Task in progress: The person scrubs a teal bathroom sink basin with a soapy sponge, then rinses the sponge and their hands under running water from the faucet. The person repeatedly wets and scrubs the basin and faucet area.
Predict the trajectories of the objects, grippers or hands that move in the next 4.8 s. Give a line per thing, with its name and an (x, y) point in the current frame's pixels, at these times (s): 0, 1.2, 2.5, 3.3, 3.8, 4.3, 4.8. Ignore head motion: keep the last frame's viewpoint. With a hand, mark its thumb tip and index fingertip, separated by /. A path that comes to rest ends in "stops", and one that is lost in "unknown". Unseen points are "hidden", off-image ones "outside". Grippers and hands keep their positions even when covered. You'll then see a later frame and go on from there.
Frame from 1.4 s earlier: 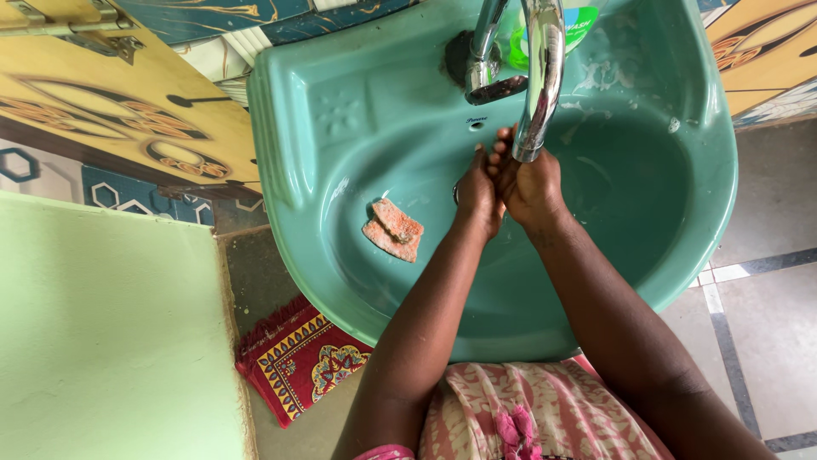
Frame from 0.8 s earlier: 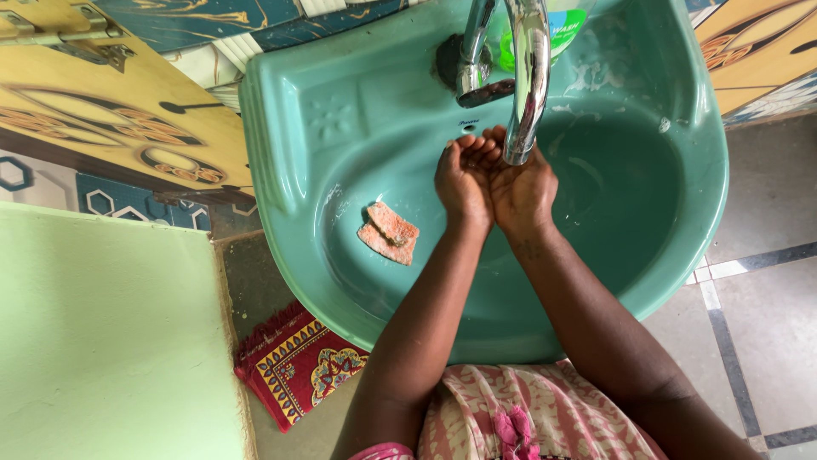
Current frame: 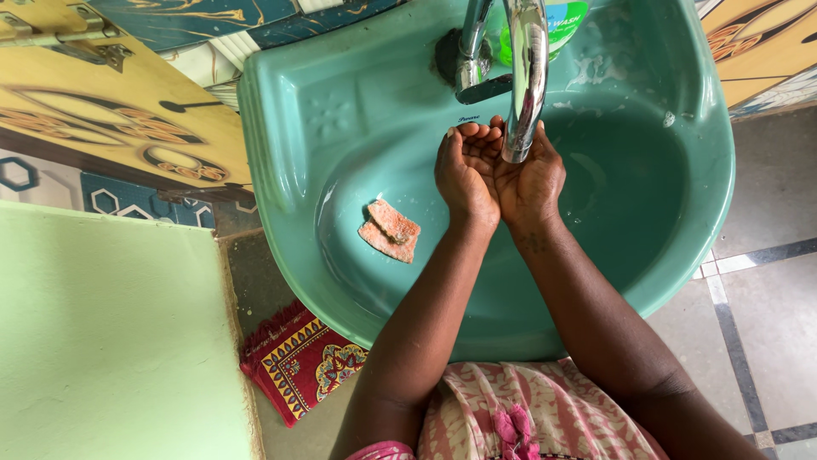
left hand: (450, 131)/(473, 131) (680, 39)/(698, 43) (489, 124)/(507, 122) (687, 110)/(710, 118) (564, 109)/(587, 113) (476, 134)/(494, 131) (473, 137)/(485, 142)
right hand: (543, 124)/(512, 116) (721, 38)/(690, 45) (543, 111)/(515, 117) (807, 108)/(759, 95) (756, 106)/(713, 111) (521, 125)/(499, 127) (520, 131)/(500, 130)

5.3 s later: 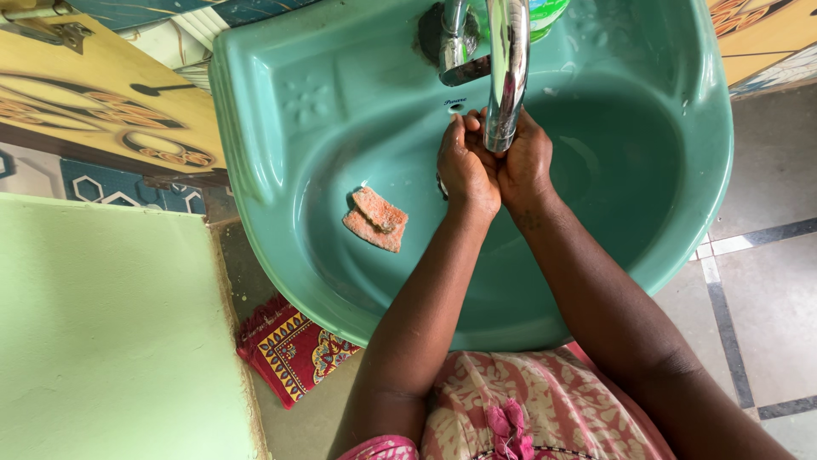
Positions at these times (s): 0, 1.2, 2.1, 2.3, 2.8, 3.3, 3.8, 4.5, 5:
green hand wash bottle: (544, 11) (544, 11) (544, 11) (544, 11) (544, 11) (544, 11) outside outside outside
left hand: (453, 119)/(470, 127) (520, 71)/(540, 64) (463, 117)/(477, 129) (467, 115)/(483, 123) (469, 114)/(484, 120) (573, 126)/(571, 99) (479, 118)/(496, 119) stops
right hand: (508, 107)/(490, 111) outside (496, 117)/(478, 113) (494, 113)/(479, 110) (496, 109)/(482, 113) (568, 93)/(549, 85) outside unknown

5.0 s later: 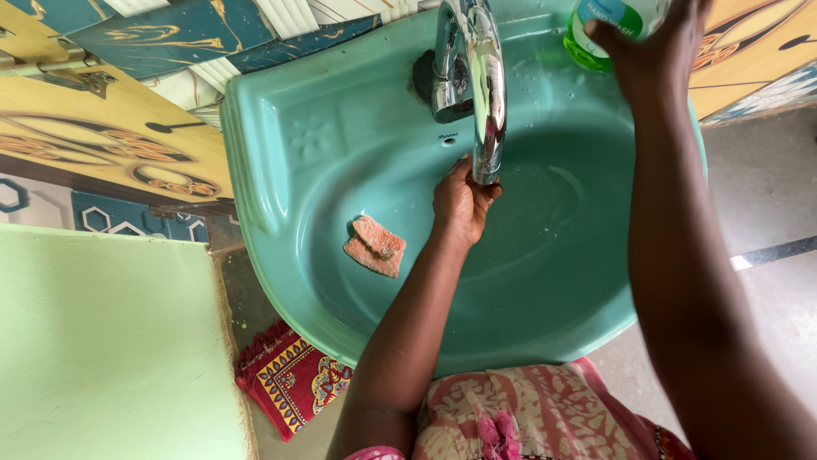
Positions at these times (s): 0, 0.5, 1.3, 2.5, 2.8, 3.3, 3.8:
left hand: (468, 155)/(481, 158) (466, 160)/(487, 161) (535, 163)/(539, 147) (434, 162)/(448, 162) (425, 166)/(440, 167) (427, 164)/(441, 164) (436, 162)/(454, 164)
right hand: (604, 24)/outside (505, 151)/(497, 169) (535, 145)/(524, 147) (503, 138)/(479, 138) (502, 145)/(466, 146) stops

